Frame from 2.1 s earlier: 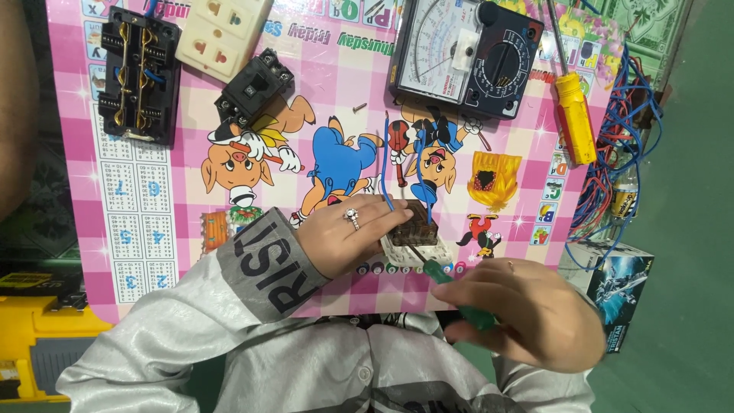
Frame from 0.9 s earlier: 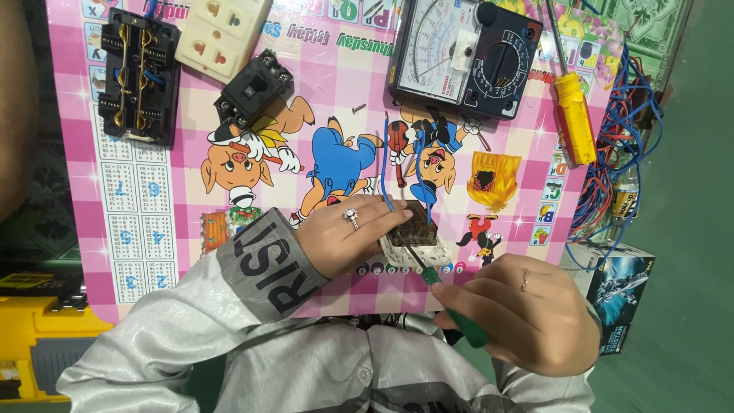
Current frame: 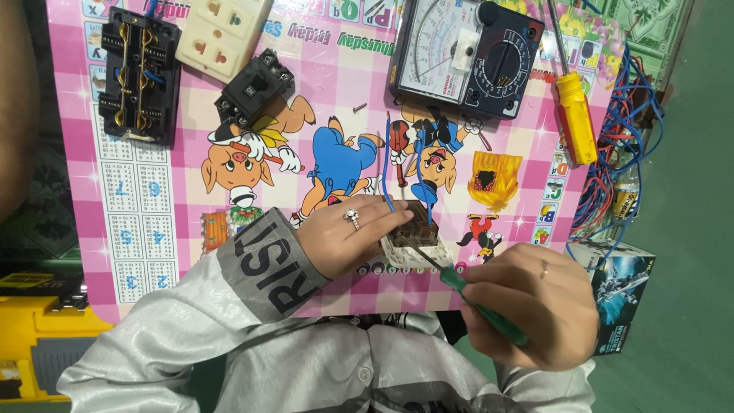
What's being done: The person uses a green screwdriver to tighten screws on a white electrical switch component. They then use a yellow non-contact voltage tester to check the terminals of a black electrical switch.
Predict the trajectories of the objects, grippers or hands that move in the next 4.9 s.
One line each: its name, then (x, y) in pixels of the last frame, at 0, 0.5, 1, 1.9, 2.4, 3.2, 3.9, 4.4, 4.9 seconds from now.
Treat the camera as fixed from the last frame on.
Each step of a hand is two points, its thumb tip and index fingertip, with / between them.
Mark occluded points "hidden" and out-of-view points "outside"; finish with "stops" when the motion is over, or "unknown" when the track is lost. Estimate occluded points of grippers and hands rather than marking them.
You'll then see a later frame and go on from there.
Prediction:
green-handled screwdriver: (468, 291) (456, 285) (456, 285) (465, 286) (631, 363) (554, 250) (426, 160) (416, 165) (419, 182)
white socket with two blue wires: (413, 233) (413, 233) (413, 233) (411, 234) (405, 222) (404, 220) (386, 212) (383, 215) (379, 206)
left hand: (387, 230)/(406, 210) (388, 232)/(406, 212) (385, 231)/(407, 211) (387, 232)/(406, 215) (369, 214)/(402, 211) (360, 211)/(390, 200) (386, 225)/(391, 185) (399, 250)/(386, 185) (394, 235)/(383, 189)
right hand: (463, 313)/(468, 291) (453, 299)/(458, 287) (452, 299)/(458, 289) (449, 296)/(458, 281) outside/(651, 384) (527, 217)/(517, 219) (404, 165)/(388, 160) (404, 175)/(389, 158) (403, 181)/(386, 150)

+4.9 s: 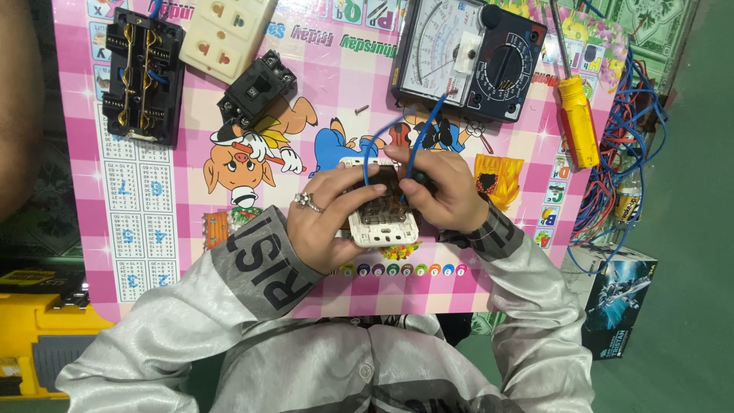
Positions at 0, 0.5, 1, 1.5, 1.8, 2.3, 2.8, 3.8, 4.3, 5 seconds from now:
green-handled screwdriver: (421, 180) (432, 164) (419, 134) (412, 135) (411, 136) (398, 130) (407, 128) (425, 124) stops
white socket with two blue wires: (381, 204) (376, 187) (371, 170) (369, 170) (369, 170) (369, 170) (369, 172) (393, 186) (459, 226) (451, 229)
small black circuit breaker switch: (258, 89) (258, 89) (258, 89) (258, 89) (303, 139) (323, 185) (325, 185) (326, 187) (328, 187) (321, 207)
left hand: (395, 233)/(384, 187) (390, 220)/(383, 159) (386, 230)/(372, 146) (277, 103)/(221, 57) (316, 151)/(313, 102) (338, 201)/(355, 155) (347, 191)/(353, 156) (346, 193)/(351, 162) (347, 192)/(352, 163) (335, 207)/(347, 177)
right hand: (405, 179)/(388, 148) (412, 166)/(403, 139) (403, 130)/(401, 116) (401, 131)/(398, 122) (397, 132)/(395, 121) (402, 134)/(390, 115) (374, 193)/(361, 163) (419, 171)/(393, 163) (412, 194)/(415, 218) (406, 197)/(410, 210)

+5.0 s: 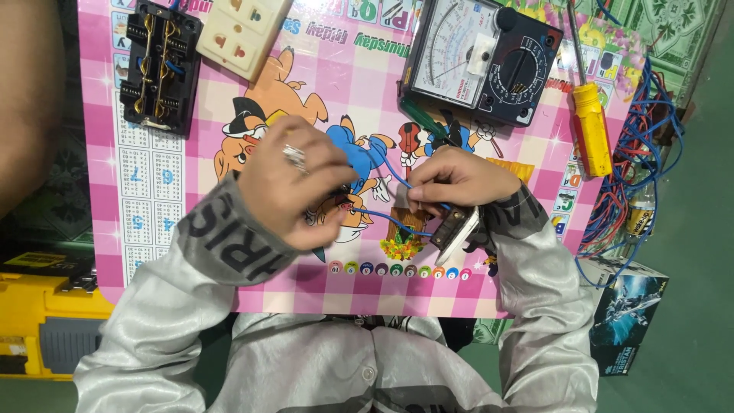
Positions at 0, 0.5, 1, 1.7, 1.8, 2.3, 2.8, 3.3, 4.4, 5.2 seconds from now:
white socket with two blue wires: (454, 231) (442, 217) (443, 217) (472, 170) (475, 168) (474, 165) (467, 204) (507, 208) (480, 203) (531, 217)
small black circuit breaker switch: (325, 202) (325, 205) (312, 181) (324, 192) (327, 198) (334, 207) stops
left hand: (338, 202)/(352, 173) (361, 204)/(356, 181) (276, 135)/(302, 136) (343, 209)/(350, 177) (342, 213)/(351, 183) (349, 217)/(357, 193) (347, 215)/(359, 192) (350, 213)/(360, 191) stops
right hand: (410, 197)/(413, 211) (470, 135)/(424, 120) (395, 262)/(419, 221) (408, 215)/(412, 209) (406, 214)/(413, 208) (405, 224)/(408, 209) (451, 233)/(470, 167) (475, 253)/(532, 161) (456, 227)/(454, 189) (547, 239)/(537, 149)

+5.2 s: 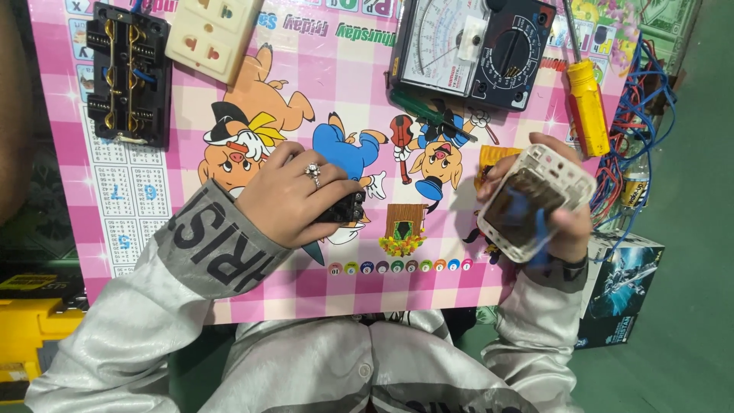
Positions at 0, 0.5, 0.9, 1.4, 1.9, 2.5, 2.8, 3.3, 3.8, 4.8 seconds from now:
white socket with two blue wires: (533, 203) (516, 199) (507, 196) (496, 196) (454, 216) (430, 219) (430, 219) (425, 219) (439, 220) (485, 184)
small black circuit breaker switch: (336, 208) (338, 208) (339, 208) (340, 210) (337, 212) (337, 212) (337, 212) (337, 212) (337, 212) (353, 206)
left hand: (351, 216)/(356, 186) (352, 216)/(355, 188) (356, 216)/(360, 185) (361, 219)/(365, 192) (396, 255)/(401, 225) (421, 242)/(421, 237) (421, 243)/(411, 238) (398, 224)/(384, 240) (387, 206)/(383, 211) (381, 183)/(371, 156)
right hand: (552, 226)/(536, 132) (561, 195)/(490, 137) (541, 198)/(485, 133) (533, 174)/(468, 132) (495, 206)/(443, 153) (449, 199)/(417, 174) (449, 199)/(416, 173) (448, 200)/(419, 179) (451, 198)/(418, 181) (466, 190)/(473, 149)

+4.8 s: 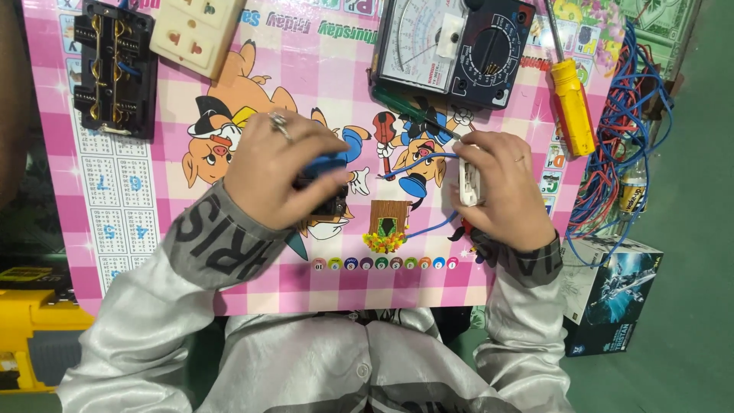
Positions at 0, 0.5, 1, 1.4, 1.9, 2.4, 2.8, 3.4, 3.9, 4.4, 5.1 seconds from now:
white socket with two blue wires: (467, 181) (494, 170) (481, 176) stops
small black circuit breaker switch: (323, 197) (330, 201) (333, 197) (334, 195) (338, 195) (339, 198) (339, 202) (333, 215) (348, 212) (341, 215) (348, 212)
left hand: (355, 176)/(347, 150) (337, 210)/(351, 181) (341, 209)/(352, 176) (342, 205)/(354, 173) (346, 204)/(358, 168) (346, 204)/(357, 169) (350, 207)/(360, 177) (355, 225)/(368, 196) (362, 224)/(374, 198) (356, 227)/(368, 202) (362, 222)/(369, 196)
right hand: (447, 187)/(453, 146) (395, 179)/(395, 173) (387, 186)/(390, 182) (390, 195)/(391, 188) (385, 192)/(389, 193) (389, 195)/(394, 198) (383, 201)/(387, 192) (390, 201)/(385, 198) (394, 202)/(389, 205) (383, 200)/(379, 203) (382, 199)/(382, 192)

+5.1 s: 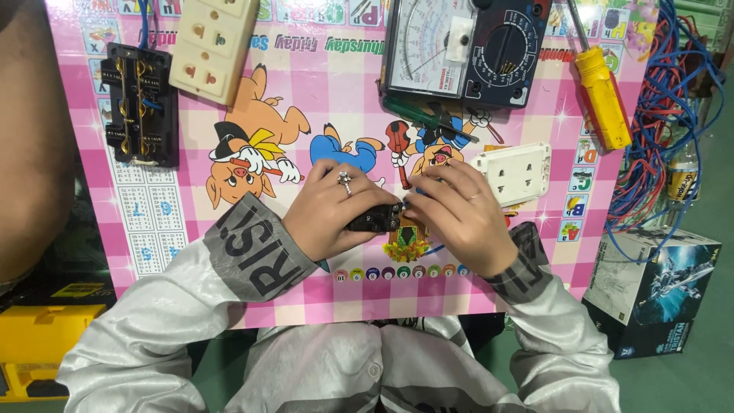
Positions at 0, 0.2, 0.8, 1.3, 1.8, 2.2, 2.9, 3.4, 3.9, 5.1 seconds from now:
yellow and red screwdriver: (595, 72) (595, 72) (595, 72) (596, 77) (678, 264) (530, 248) (468, 238) (460, 272) (455, 264) (459, 277)
right hand: (407, 202)/(406, 195) (416, 195)/(414, 195) (411, 204)/(409, 198) (590, 123)/(626, 102) outside (548, 256)/(581, 252) (446, 258)/(472, 256) (441, 302)/(459, 299) (457, 355)/(473, 322) (441, 353)/(457, 303)

